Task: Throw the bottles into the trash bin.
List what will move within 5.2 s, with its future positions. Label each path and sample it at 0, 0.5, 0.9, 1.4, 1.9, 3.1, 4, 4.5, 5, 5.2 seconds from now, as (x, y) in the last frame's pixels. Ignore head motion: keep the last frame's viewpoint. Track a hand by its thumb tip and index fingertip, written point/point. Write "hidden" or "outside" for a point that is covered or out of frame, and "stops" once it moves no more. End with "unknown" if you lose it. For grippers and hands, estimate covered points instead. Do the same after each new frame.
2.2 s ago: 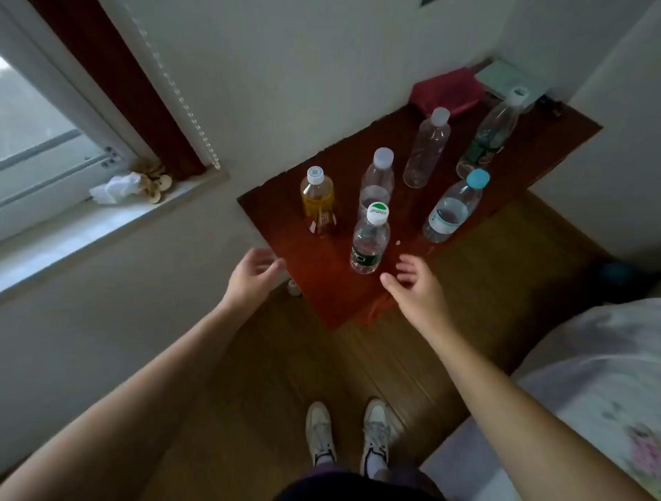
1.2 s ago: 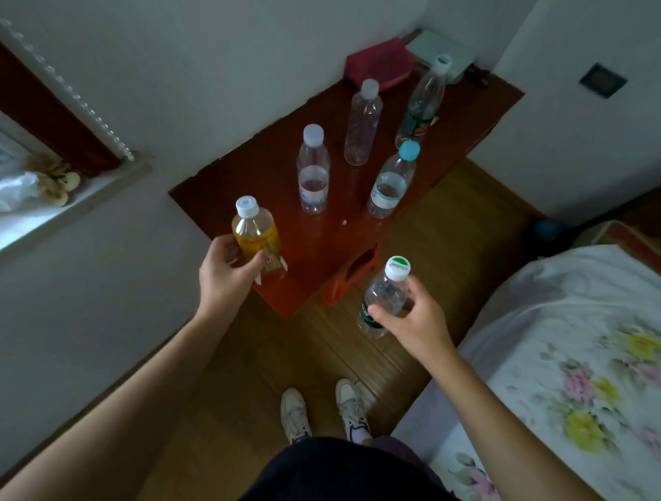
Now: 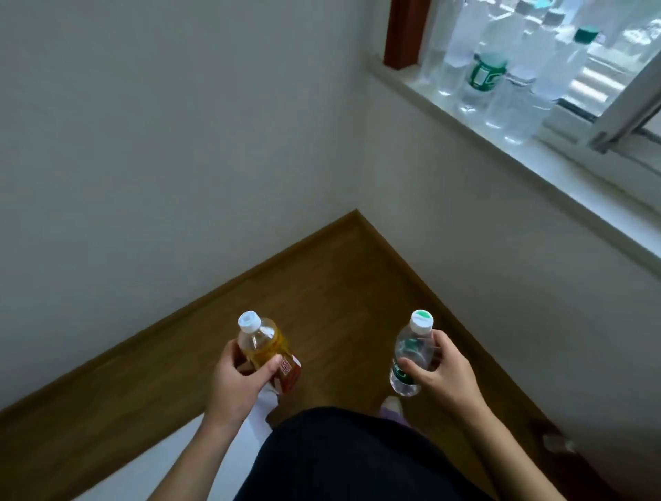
yellow-labeled tea bottle with white cap: (268, 350) (217, 276) (131, 359) outside outside outside hidden hidden hidden hidden
clear bottle with green-and-white cap: (412, 354) (353, 230) (196, 213) (97, 219) outside outside outside hidden hidden hidden
left hand: (281, 362)/(263, 341) (233, 275)/(208, 275) (142, 344)/(115, 367) outside outside outside unknown
right hand: (397, 363)/(412, 335) (344, 238)/(350, 222) (190, 221)/(186, 205) (85, 227)/(86, 215) outside outside outside unknown

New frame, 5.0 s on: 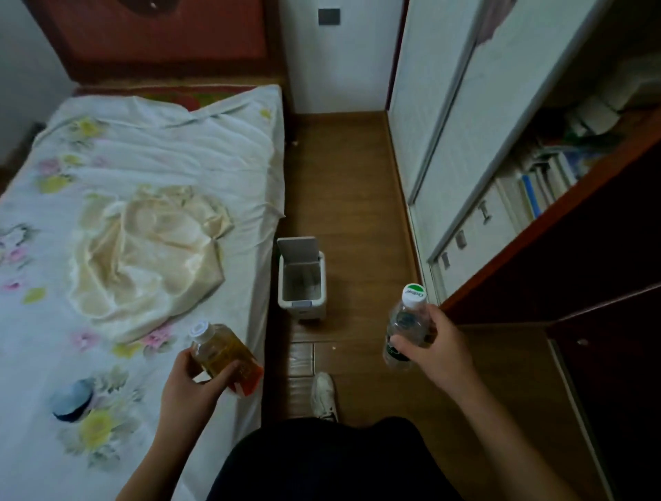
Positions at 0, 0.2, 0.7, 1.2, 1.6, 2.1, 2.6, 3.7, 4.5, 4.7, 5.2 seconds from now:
yellow-labeled tea bottle with white cap: (225, 357) (238, 306) (248, 236) (230, 224) (273, 254) (291, 281) (295, 279) (295, 279) hidden hidden hidden
clear bottle with green-and-white cap: (407, 329) (400, 299) (384, 241) (322, 202) (314, 242) (316, 274) (310, 274) (310, 274) hidden hidden hidden
left hand: (237, 367)/(217, 354) (248, 311)/(229, 298) (260, 226)/(242, 216) (241, 206)/(224, 201) (280, 237)/(268, 234) (297, 271)/(286, 268) (286, 278)/(284, 284) (205, 294)/(211, 300) outside outside outside
right hand: (391, 337)/(410, 305) (379, 298)/(402, 276) (367, 233)/(383, 221) (309, 193)/(316, 184) (302, 236)/(311, 228) (305, 272)/(313, 265) (314, 274)/(318, 276) (327, 229)/(327, 234) (236, 415)/(236, 415) (236, 482)/(239, 483) outside

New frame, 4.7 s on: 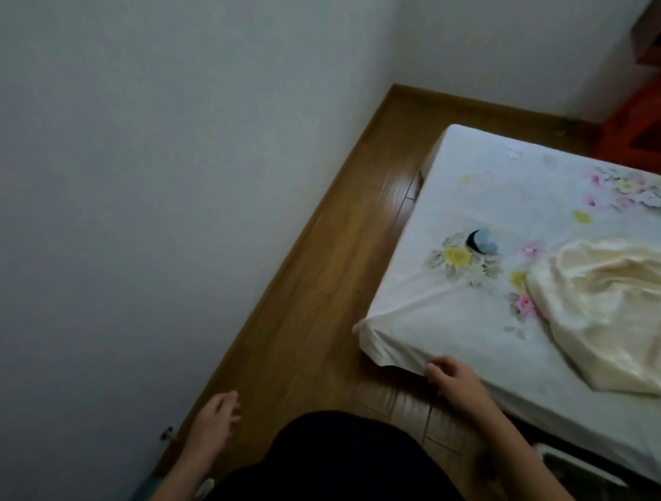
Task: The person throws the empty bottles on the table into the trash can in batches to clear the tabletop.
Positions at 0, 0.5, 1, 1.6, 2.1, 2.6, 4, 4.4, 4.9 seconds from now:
left hand: (233, 391)/(241, 399) (232, 304)/(238, 312) (245, 210)/(247, 217) (331, 115)/(329, 121) (357, 79)/(356, 84) (373, 56)/(372, 61) (520, 17)/(514, 20) (593, 23)/(585, 24) (641, 34)/(634, 35)
right hand: (426, 370)/(425, 373) (391, 329)/(390, 337) (353, 190)/(354, 194) (416, 154)/(415, 157) (439, 98)/(437, 103) (452, 54)/(451, 58) (564, 28)/(561, 31) (566, 54)/(561, 50) (658, 61)/(653, 61)

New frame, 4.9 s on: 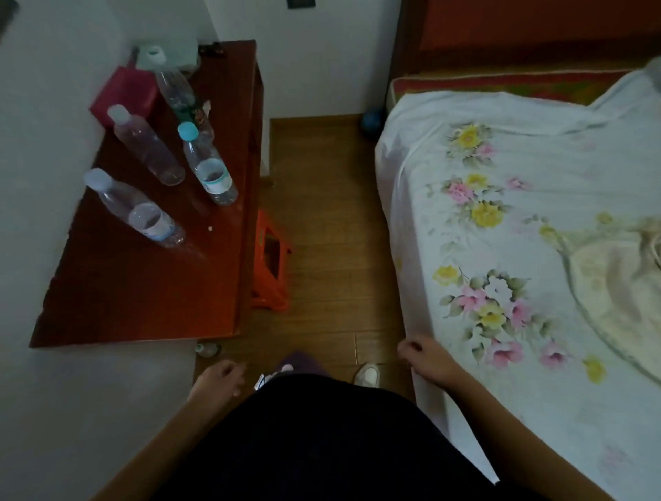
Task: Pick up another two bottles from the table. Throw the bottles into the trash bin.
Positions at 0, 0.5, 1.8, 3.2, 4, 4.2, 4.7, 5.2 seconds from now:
clear bottle with pale lavender cap: (139, 212) (139, 212) (139, 212) (324, 329) (484, 407) (488, 482) outside outside
clear bottle with turquoise cap: (209, 166) (209, 166) (209, 166) (229, 232) (302, 338) (283, 373) outside outside
left hand: (242, 367)/(243, 381) (298, 244)/(300, 254) (202, 224)/(194, 245) (316, 300)/(324, 332) (463, 382)/(483, 406) (465, 454)/(489, 480) outside outside
right hand: (398, 348)/(396, 356) (418, 249)/(418, 255) (237, 163)/(219, 154) (246, 220)/(211, 235) (324, 335)/(297, 350) (305, 374)/(277, 387) outside outside

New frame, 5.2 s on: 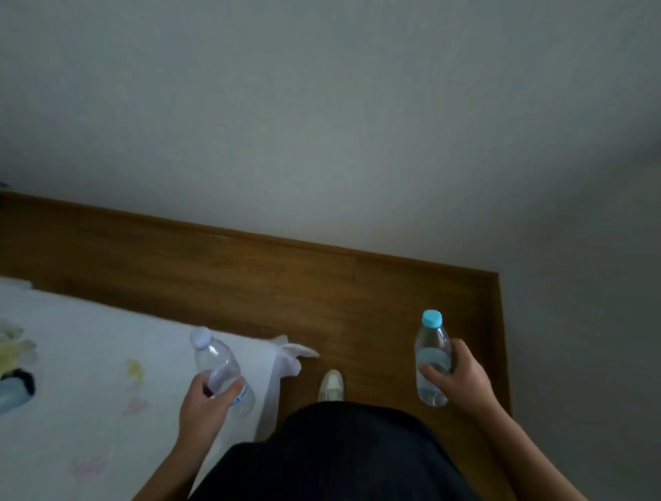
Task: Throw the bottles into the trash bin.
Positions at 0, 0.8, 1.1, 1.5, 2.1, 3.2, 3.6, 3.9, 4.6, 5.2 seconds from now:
clear bottle with pale lavender cap: (222, 371) (220, 249) (183, 300) (96, 262) (10, 256) outside outside outside outside outside
clear bottle with turquoise cap: (433, 358) (339, 170) (254, 165) (210, 155) (55, 139) outside outside outside outside outside
left hand: (242, 380)/(226, 377) (245, 236)/(226, 253) (198, 275)/(188, 304) (107, 235)/(106, 268) (12, 228)/(15, 260) outside outside outside outside outside
right hand: (418, 367)/(437, 347) (333, 175)/(335, 163) (252, 170)/(248, 157) (206, 161)/(204, 149) (50, 142)/(47, 136) outside outside outside outside outside

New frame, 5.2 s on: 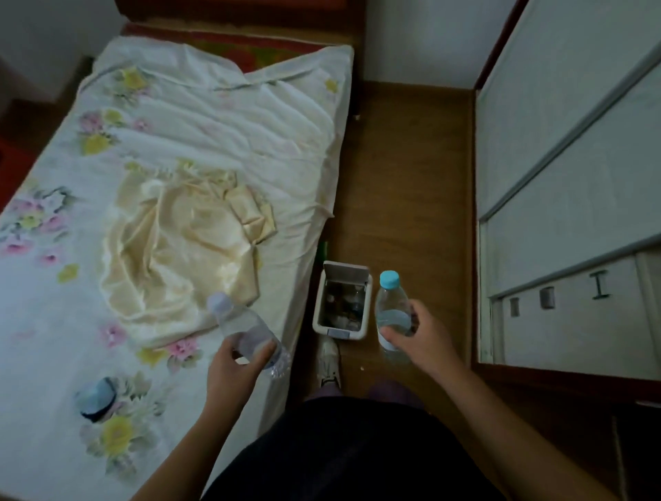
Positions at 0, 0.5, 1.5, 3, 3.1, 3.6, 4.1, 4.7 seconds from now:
clear bottle with pale lavender cap: (249, 335) (291, 294) (333, 310) (338, 299) (338, 299) (338, 299) (338, 299) hidden
clear bottle with turquoise cap: (393, 316) (365, 283) (355, 306) (350, 310) (350, 310) (350, 310) (350, 310) hidden
left hand: (273, 344)/(253, 338) (305, 283)/(285, 267) (344, 305)/(332, 290) (262, 388)/(261, 386) (267, 427)/(267, 424) outside outside outside
right hand: (378, 329)/(393, 309) (350, 278)/(364, 265) (344, 307)/(352, 291) (399, 336)/(400, 327) (399, 343)/(397, 333) (347, 474)/(336, 454) outside outside

